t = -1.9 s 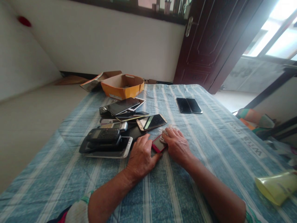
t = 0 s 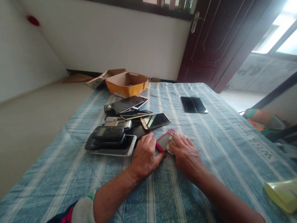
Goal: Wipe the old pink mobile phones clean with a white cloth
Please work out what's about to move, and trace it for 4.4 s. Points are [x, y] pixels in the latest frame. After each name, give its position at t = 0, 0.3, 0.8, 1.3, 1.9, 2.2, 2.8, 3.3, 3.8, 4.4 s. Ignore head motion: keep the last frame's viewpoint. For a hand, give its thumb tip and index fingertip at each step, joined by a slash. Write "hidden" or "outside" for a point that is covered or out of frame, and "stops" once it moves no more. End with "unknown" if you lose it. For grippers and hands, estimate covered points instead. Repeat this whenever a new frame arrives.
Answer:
white cloth: [170, 146] [169, 148] [169, 149] [159, 146] [162, 150] [161, 148] [170, 145] [161, 149] stops
right hand: [174, 148]/[168, 144] [171, 151]/[166, 147] [170, 152]/[164, 150] [161, 151]/[156, 143] [163, 153]/[156, 146] [164, 153]/[156, 147] [175, 144]/[165, 144] [164, 153]/[155, 147] [166, 155]/[154, 148] [167, 156]/[155, 144]

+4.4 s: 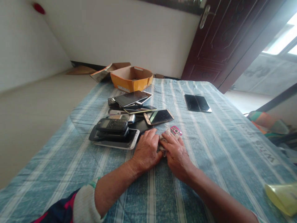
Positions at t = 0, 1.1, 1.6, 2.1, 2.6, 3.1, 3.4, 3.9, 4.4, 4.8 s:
pink mobile phone: [172, 134] [167, 135] hidden hidden hidden hidden [168, 138] [165, 140] [171, 134] [170, 137]
white cloth: [162, 144] [165, 144] [163, 142] [162, 141] [162, 139] [162, 140] [175, 133] [165, 138] [163, 143] [177, 145]
right hand: [169, 151]/[157, 140] [168, 144]/[163, 145] [164, 139]/[163, 143] [164, 139]/[163, 143] [163, 137]/[162, 142] [163, 138]/[162, 143] [176, 128]/[173, 129] [168, 135]/[163, 137] [165, 149]/[159, 146] [182, 146]/[175, 142]

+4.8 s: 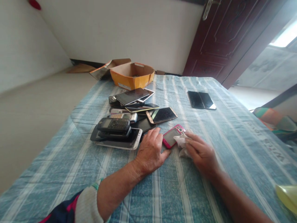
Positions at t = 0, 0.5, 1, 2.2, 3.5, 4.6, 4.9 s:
white cloth: [181, 144] [176, 142] [177, 143] [176, 143] [168, 145] [182, 139] [186, 148]
left hand: [168, 150]/[164, 139] [168, 148]/[165, 139] [169, 147]/[167, 137] [169, 148]/[166, 142] [171, 149]/[168, 143] [173, 151]/[168, 139] [176, 148]/[172, 139]
right hand: [187, 145]/[180, 141] [181, 148]/[175, 142] [180, 149]/[173, 147] [177, 153]/[167, 148] [172, 140]/[171, 146] [185, 129]/[179, 128] [188, 137]/[182, 136]

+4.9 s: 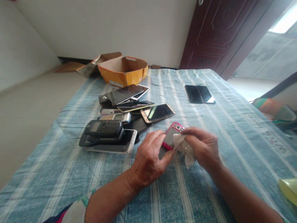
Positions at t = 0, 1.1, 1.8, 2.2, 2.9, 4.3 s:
white cloth: [185, 148] [189, 152] [175, 159] [171, 160] [173, 164] [173, 162]
left hand: [174, 150]/[170, 139] [167, 145]/[166, 145] [168, 149]/[165, 143] [166, 148]/[164, 144] [167, 150]/[165, 144] [167, 148]/[165, 142]
right hand: [187, 137]/[180, 135] [184, 142]/[181, 140] [177, 148]/[168, 147] [171, 152]/[167, 149] [175, 156]/[167, 148] [173, 152]/[168, 147]

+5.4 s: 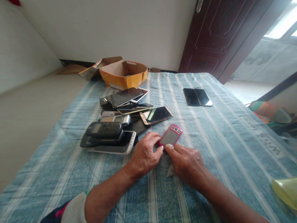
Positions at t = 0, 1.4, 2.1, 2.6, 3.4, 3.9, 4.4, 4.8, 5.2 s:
white cloth: [171, 164] [170, 167] [170, 166] [173, 177] [171, 174] [171, 174] [177, 175] [179, 167] [176, 164]
right hand: [173, 153]/[166, 148] [172, 156]/[165, 150] [172, 155]/[165, 151] [174, 161]/[164, 157] [171, 157]/[164, 158] [170, 157]/[162, 157] [174, 157]/[167, 162] [177, 151]/[170, 153] [172, 149]/[170, 154]

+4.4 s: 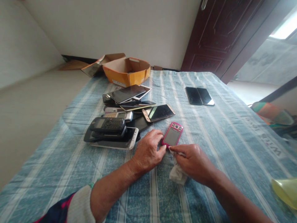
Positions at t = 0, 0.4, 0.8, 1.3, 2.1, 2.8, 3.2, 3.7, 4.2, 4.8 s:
white cloth: [178, 172] [180, 164] [177, 161] [176, 157] [177, 157] [177, 157] [179, 157] [181, 158] stops
right hand: [175, 154]/[168, 158] [178, 148]/[171, 150] [173, 146]/[171, 151] [174, 143]/[169, 145] unknown

